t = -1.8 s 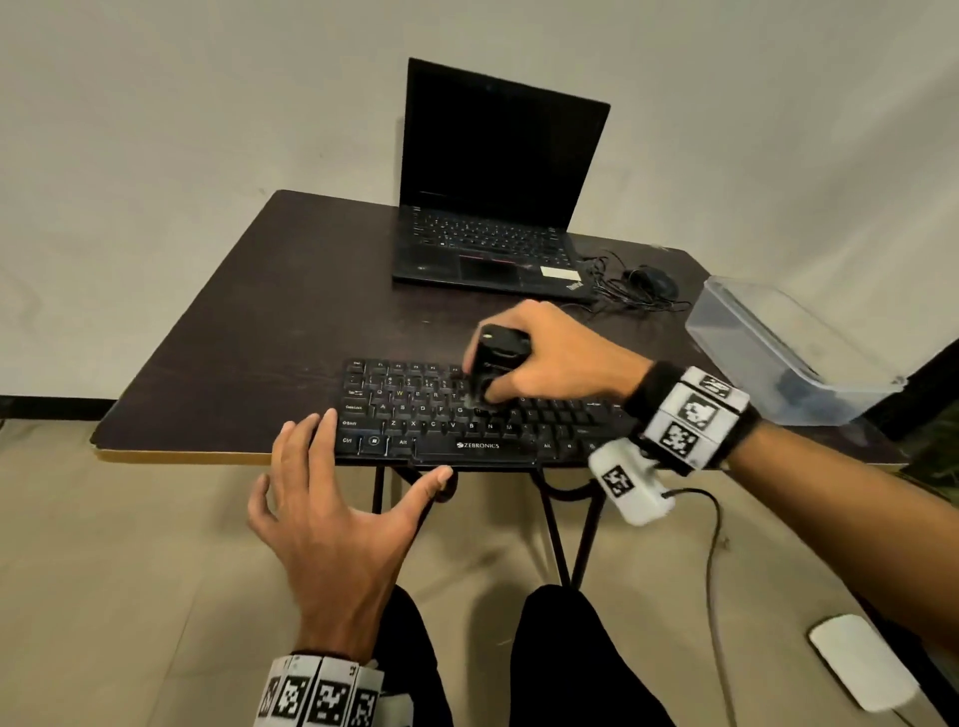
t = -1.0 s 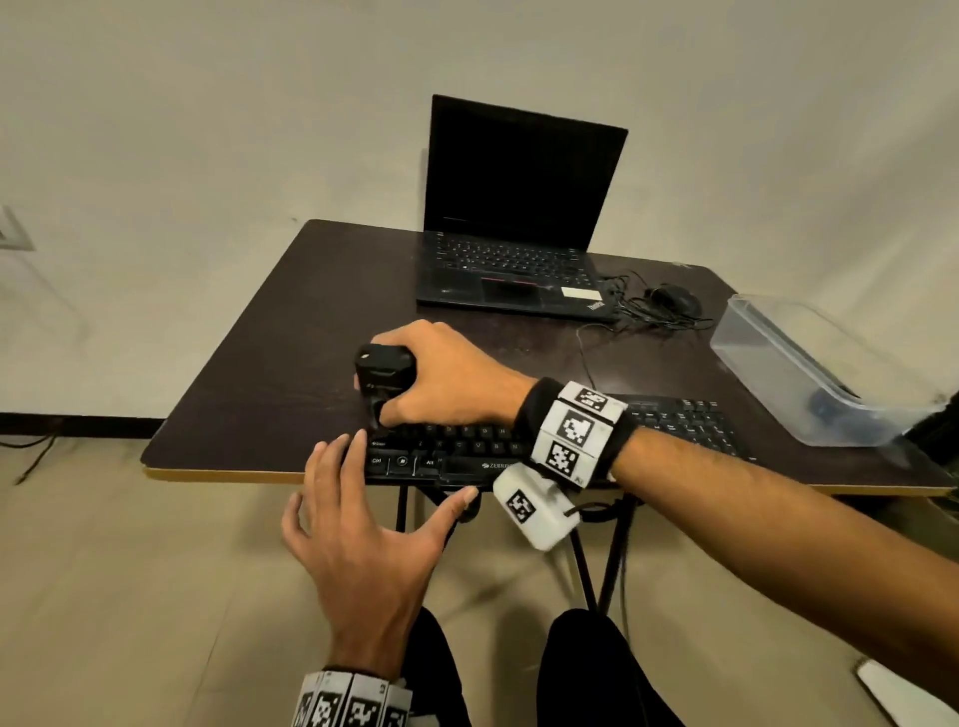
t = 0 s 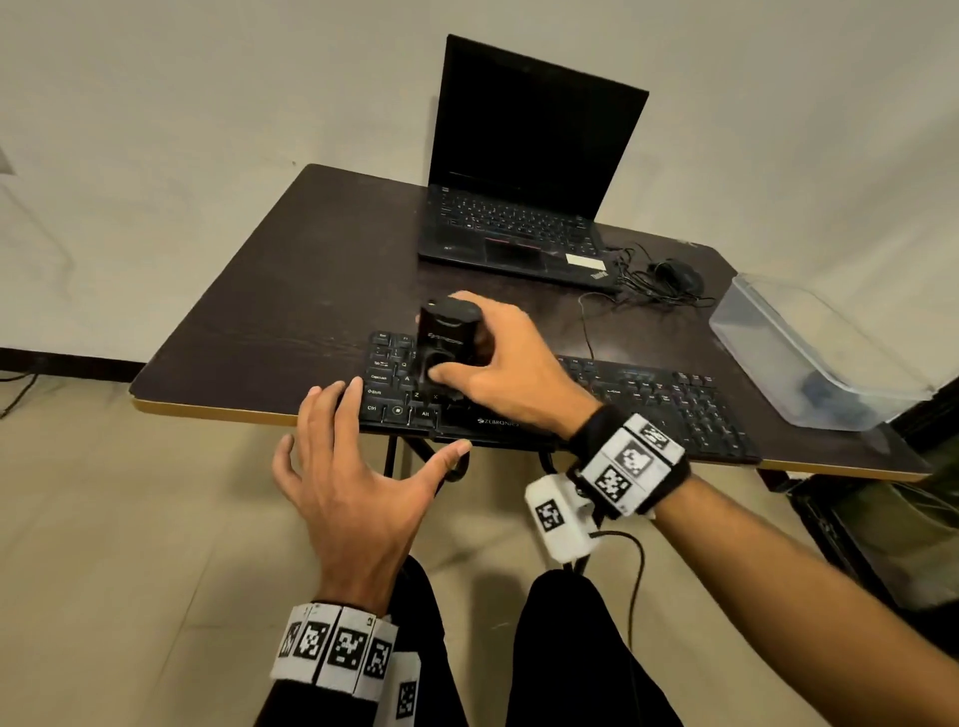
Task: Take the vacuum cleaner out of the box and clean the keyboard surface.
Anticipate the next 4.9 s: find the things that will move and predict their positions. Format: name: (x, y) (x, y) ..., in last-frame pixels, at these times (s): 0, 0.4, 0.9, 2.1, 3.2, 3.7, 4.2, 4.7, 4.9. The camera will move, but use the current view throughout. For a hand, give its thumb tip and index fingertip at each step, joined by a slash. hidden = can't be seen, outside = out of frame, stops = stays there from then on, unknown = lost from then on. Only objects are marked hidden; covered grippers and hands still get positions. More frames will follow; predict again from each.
small black handheld vacuum cleaner: (444, 342) (621, 370) (449, 353) (388, 356) (387, 362) (655, 391) (370, 375) (670, 410) (560, 401)
right hand: (436, 373)/(431, 331) (605, 398)/(616, 360) (437, 375)/(443, 328) (382, 382)/(393, 363) (385, 385)/(396, 373) (640, 419)/(651, 404) (363, 401)/(381, 389) (649, 443)/(658, 424) (538, 434)/(549, 413)

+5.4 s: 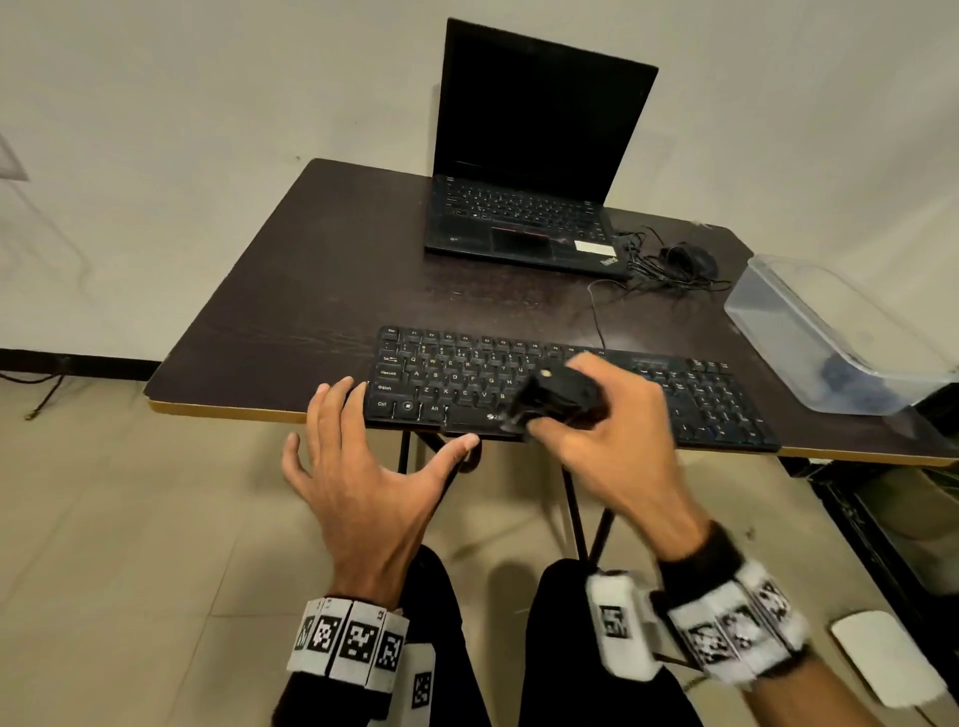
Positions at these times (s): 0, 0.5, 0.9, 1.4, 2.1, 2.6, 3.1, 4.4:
small black handheld vacuum cleaner: (551, 397) (661, 396) (761, 411) (742, 405) (803, 380) (790, 367) (745, 343) (793, 369)
left hand: (470, 436)/(368, 392) (505, 436)/(418, 379) (600, 418)/(591, 389) (597, 422)/(588, 387) (592, 418)/(583, 383) stops
right hand: (536, 423)/(552, 409) (638, 418)/(656, 400) (736, 428)/(761, 420) (722, 426)/(737, 406) (783, 395)/(795, 382) (772, 380)/(783, 366) (726, 360)/(740, 346) (777, 385)/(790, 371)

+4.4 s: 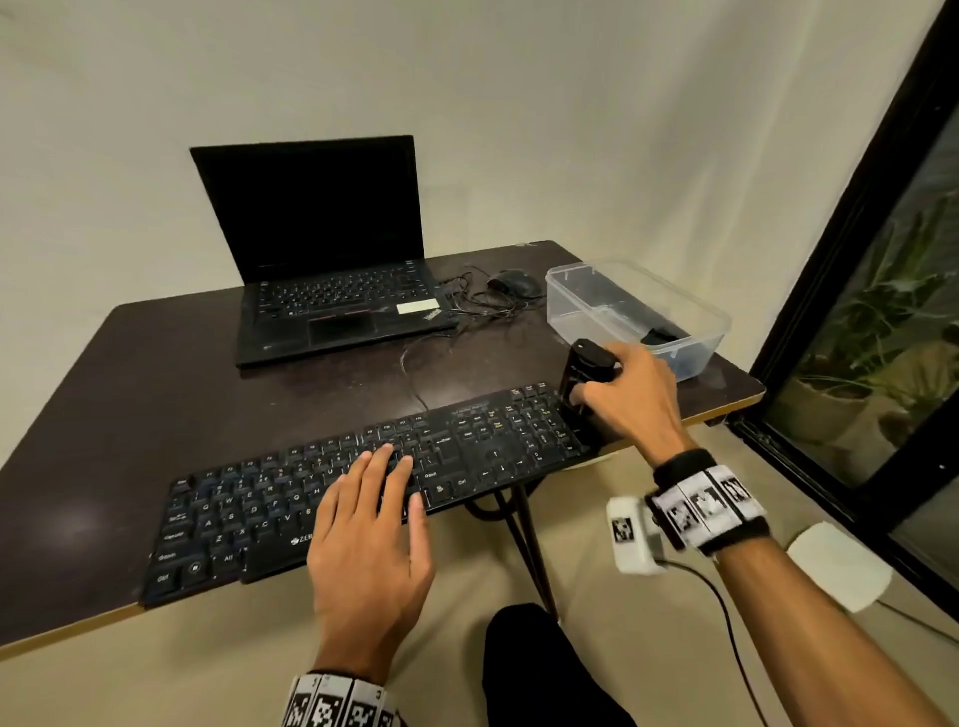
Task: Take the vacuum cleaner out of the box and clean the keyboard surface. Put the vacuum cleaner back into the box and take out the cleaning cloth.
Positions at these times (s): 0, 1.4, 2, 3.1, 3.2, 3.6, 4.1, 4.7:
small black handheld vacuum cleaner: (586, 375) (590, 413) (590, 390) (529, 343) stops
right hand: (578, 394)/(585, 377) (578, 434)/(590, 418) (579, 407)/(588, 392) (527, 344)/(537, 339) (528, 344)/(538, 336) (533, 333)/(532, 331) (675, 277)/(664, 279) (645, 318)/(649, 312)

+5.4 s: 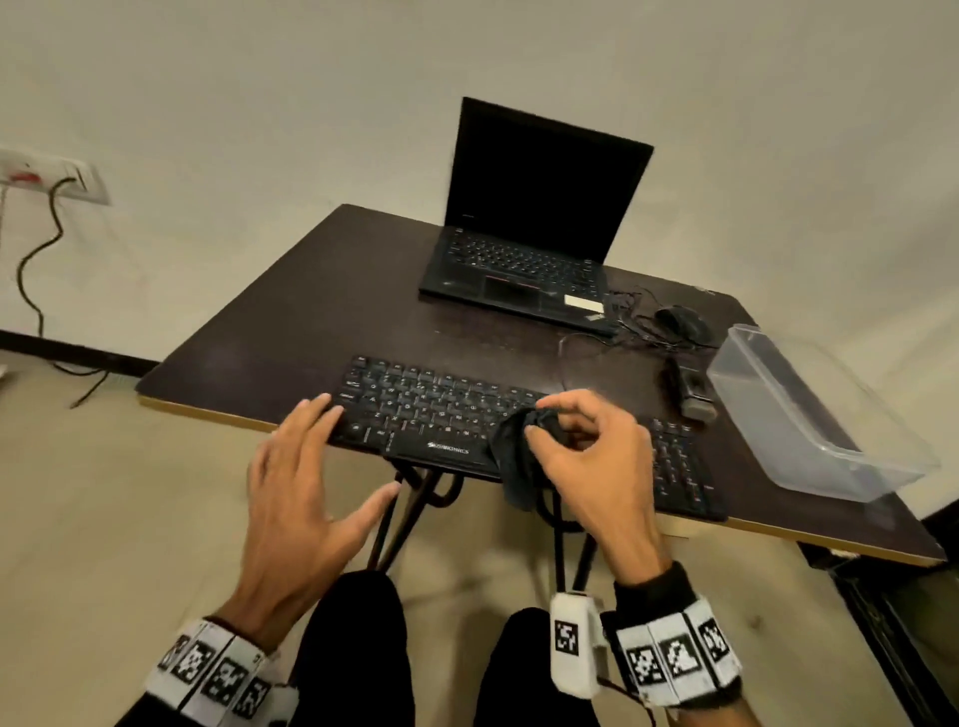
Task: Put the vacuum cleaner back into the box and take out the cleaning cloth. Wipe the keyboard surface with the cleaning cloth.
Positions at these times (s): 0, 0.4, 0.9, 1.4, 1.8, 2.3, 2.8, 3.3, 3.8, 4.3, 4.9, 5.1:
black cleaning cloth: (523, 451) (485, 455) (356, 439) (413, 454) (443, 447) (383, 439) (341, 431) (346, 427) (371, 414) (461, 435) (422, 409) (363, 397)
left hand: (389, 486)/(342, 413) (371, 467)/(327, 404) (354, 464)/(324, 408) (373, 457)/(339, 406) (380, 455)/(340, 410) (368, 457)/(340, 407) (359, 473)/(339, 413) (362, 467)/(334, 405) (358, 454)/(338, 404) (377, 450)/(341, 401) (371, 450)/(342, 403) (360, 454)/(340, 403)
right hand: (530, 431)/(537, 412) (486, 459)/(472, 434) (345, 429)/(350, 425) (411, 448)/(410, 445) (436, 441)/(439, 443) (371, 424)/(375, 429) (323, 423)/(324, 424) (330, 415)/(331, 416) (345, 408)/(348, 413) (451, 430)/(448, 432) (409, 405)/(408, 408) (342, 394)/(344, 396)

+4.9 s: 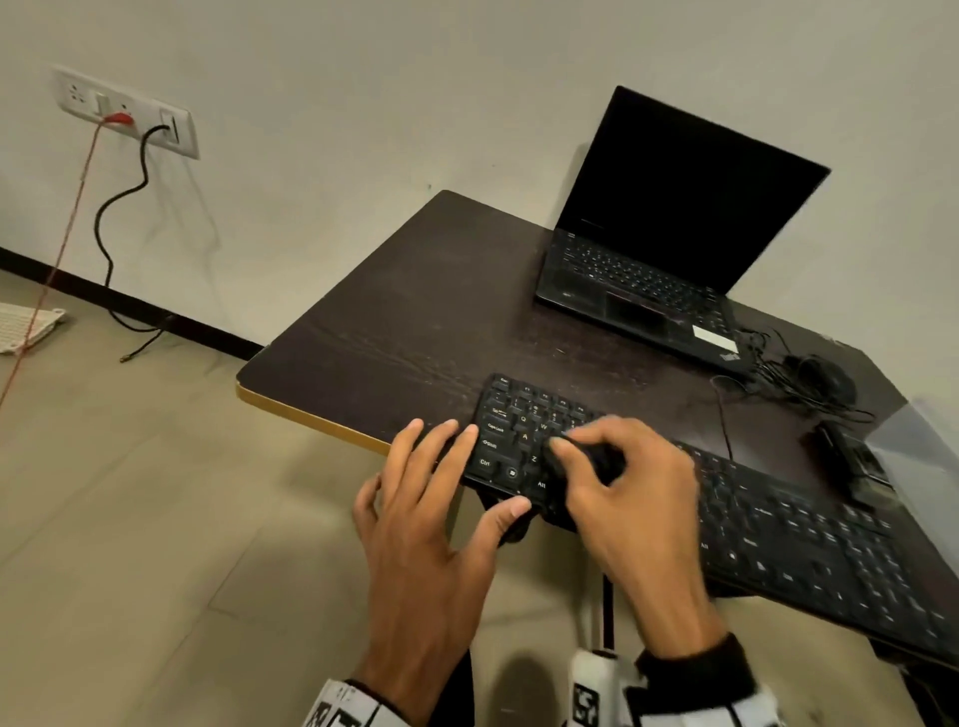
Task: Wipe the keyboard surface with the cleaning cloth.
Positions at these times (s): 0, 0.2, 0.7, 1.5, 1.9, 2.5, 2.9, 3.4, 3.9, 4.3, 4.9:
black cleaning cloth: (587, 460) (510, 432) (538, 433) (592, 432) (573, 423) (569, 419) (624, 427) (582, 409) (548, 386) (532, 368) (638, 425)
left hand: (518, 503)/(477, 432) (504, 505)/(474, 431) (516, 499)/(482, 433) (516, 499)/(474, 433) (507, 503)/(491, 445) stops
right hand: (556, 447)/(560, 453) (478, 421)/(482, 425) (504, 421)/(510, 427) (557, 412)/(559, 417) (542, 416)/(551, 418) (545, 422)/(542, 421) (593, 426)/(597, 428) (557, 419)/(563, 421) (532, 399)/(536, 398) (508, 381)/(514, 379) (617, 409)/(628, 416)

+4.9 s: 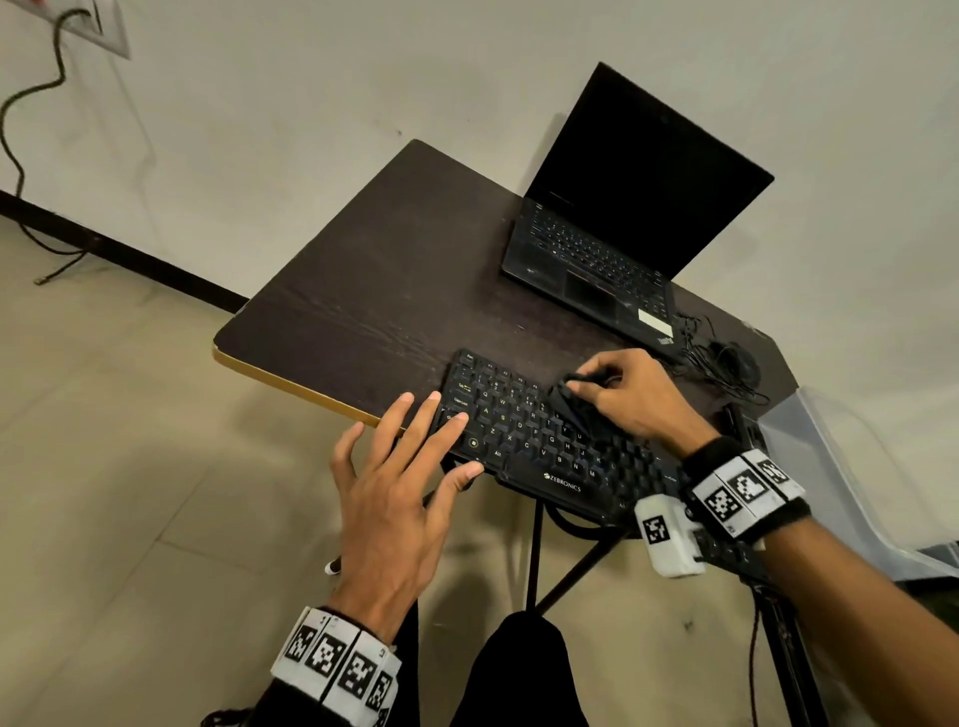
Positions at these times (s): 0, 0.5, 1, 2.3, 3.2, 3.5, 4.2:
black cleaning cloth: (583, 400) (475, 332) (476, 467) (594, 496) (537, 472) (490, 433) (580, 445)
left hand: (471, 462)/(463, 418) (472, 459)/(456, 407) (448, 465)/(427, 394) (499, 495)/(490, 344) (493, 486)/(488, 345) (494, 479)/(490, 347) (486, 489)/(494, 345)
right hand: (566, 385)/(575, 392) (452, 345)/(451, 346) (484, 481)/(460, 471) (585, 503)/(584, 486) (543, 478)/(536, 462) (498, 450)/(490, 433) (571, 452)/(567, 446)

